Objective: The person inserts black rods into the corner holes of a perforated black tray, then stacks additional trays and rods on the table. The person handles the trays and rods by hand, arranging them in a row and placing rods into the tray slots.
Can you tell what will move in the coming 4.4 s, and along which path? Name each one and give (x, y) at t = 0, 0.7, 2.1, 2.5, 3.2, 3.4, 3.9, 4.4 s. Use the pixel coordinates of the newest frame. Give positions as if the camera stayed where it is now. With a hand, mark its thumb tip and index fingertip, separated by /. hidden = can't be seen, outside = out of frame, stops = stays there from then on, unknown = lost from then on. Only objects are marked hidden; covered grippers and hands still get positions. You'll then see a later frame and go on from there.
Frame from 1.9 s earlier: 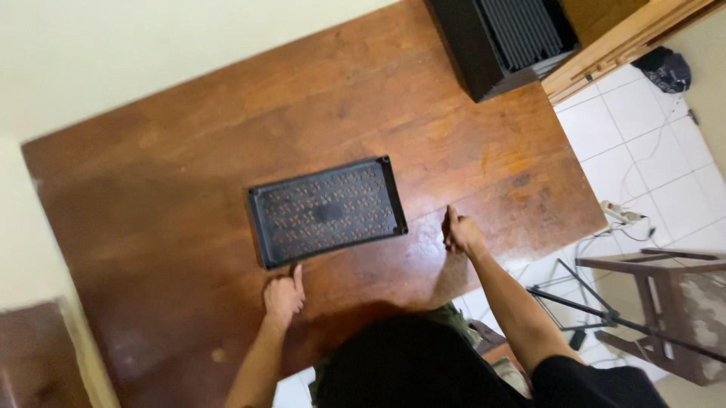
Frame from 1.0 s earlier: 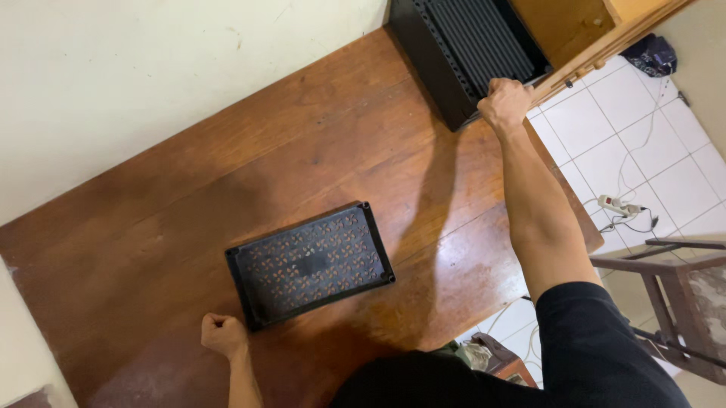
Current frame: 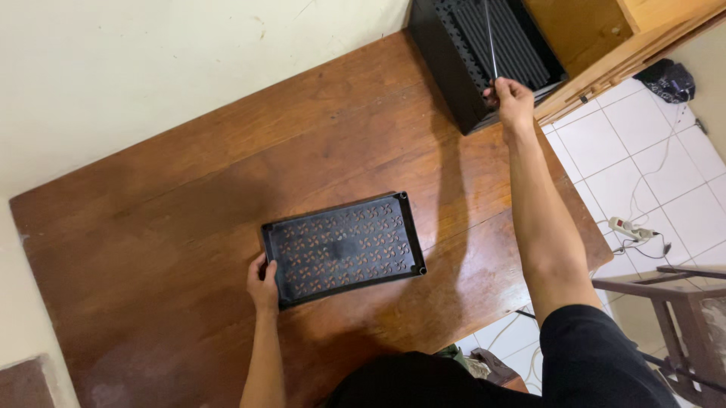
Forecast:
perforated black tray: (344, 248) (358, 256) (408, 246) (410, 245) (409, 242) (410, 242) (352, 248) (336, 247)
black rod: (490, 40) (439, 158) (377, 258) (355, 290) (363, 333) (360, 328) (363, 332) (425, 265)
left hand: (272, 261)/(266, 253) (295, 284)/(284, 270) (361, 310)/(353, 297) (360, 307)/(353, 296) (361, 310)/(352, 297) (362, 309)/(352, 299) (362, 305)/(349, 300) (417, 301)/(407, 281)
right hand: (499, 77)/(489, 83) (443, 197)/(434, 189) (362, 304)/(357, 296) (356, 325)/(348, 314) (359, 333)/(371, 315) (344, 319)/(361, 316) (354, 334)/(372, 318) (415, 262)/(418, 266)

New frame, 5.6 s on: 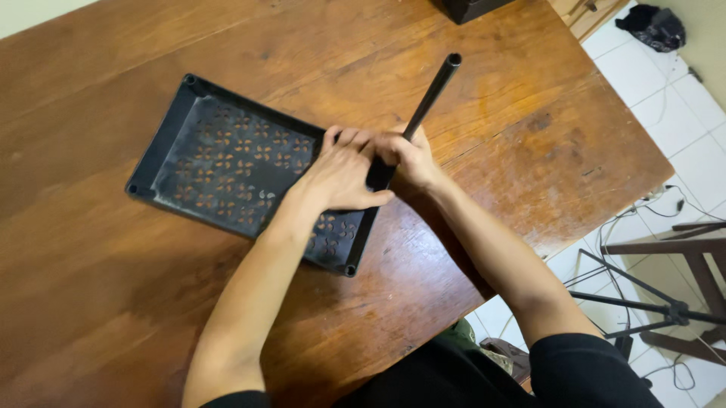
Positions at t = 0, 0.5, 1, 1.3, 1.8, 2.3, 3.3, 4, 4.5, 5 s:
perforated black tray: (264, 177) (267, 182) (284, 208) (332, 217) (320, 221) (317, 218) (327, 221) (297, 211) (305, 140) (260, 61)
black rod: (420, 113) (416, 117) (409, 78) (434, 66) (443, 59) (446, 64) (453, 64) (471, 149) (408, 146) (355, 40)
left hand: (388, 198)/(377, 147) (392, 198)/(368, 146) (387, 196)/(354, 131) (266, 254)/(230, 190) (230, 274)/(203, 219) (221, 273)/(200, 212) (221, 260)/(189, 212) (360, 319)/(326, 273) (300, 227)/(275, 209) (270, 137)/(243, 134)
right hand: (381, 137)/(392, 154) (378, 139)/(392, 156) (377, 108)/(388, 129) (411, 69)/(409, 76) (415, 89)/(440, 101) (409, 88)/(432, 102) (423, 69)/(422, 99) (423, 165)/(437, 183) (372, 157)/(386, 185) (333, 54)/(343, 90)

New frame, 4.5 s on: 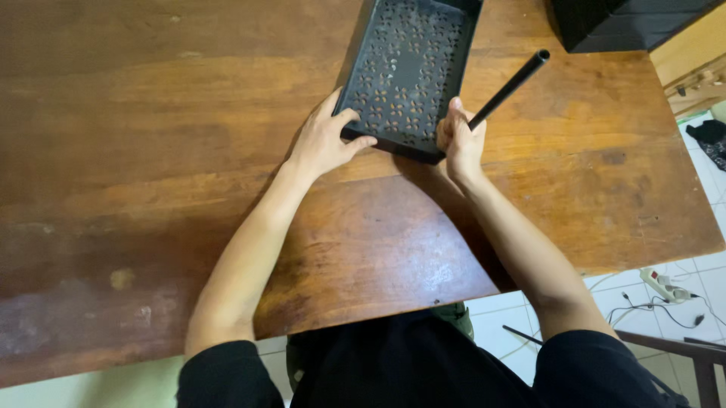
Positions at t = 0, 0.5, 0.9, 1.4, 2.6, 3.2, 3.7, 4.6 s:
perforated black tray: (410, 67) outside outside outside outside (409, 35) (415, 111) (407, 122)
black rod: (495, 103) (478, 6) outside outside outside (389, 76) (302, 96) (298, 78)
left hand: (372, 145)/(357, 122) (374, 64)/(353, 53) (373, 56)/(351, 47) (366, 61)/(347, 48) (355, 47)/(343, 51) (387, 115)/(397, 104) (333, 111)/(304, 133) (257, 54)/(307, 65)
right hand: (459, 103)/(459, 136) (453, 13)/(448, 48) outside/(451, 29) (429, 6)/(447, 31) (415, 52)/(414, 33) (423, 114)/(423, 91) (421, 138)/(404, 104) (501, 76)/(494, 74)

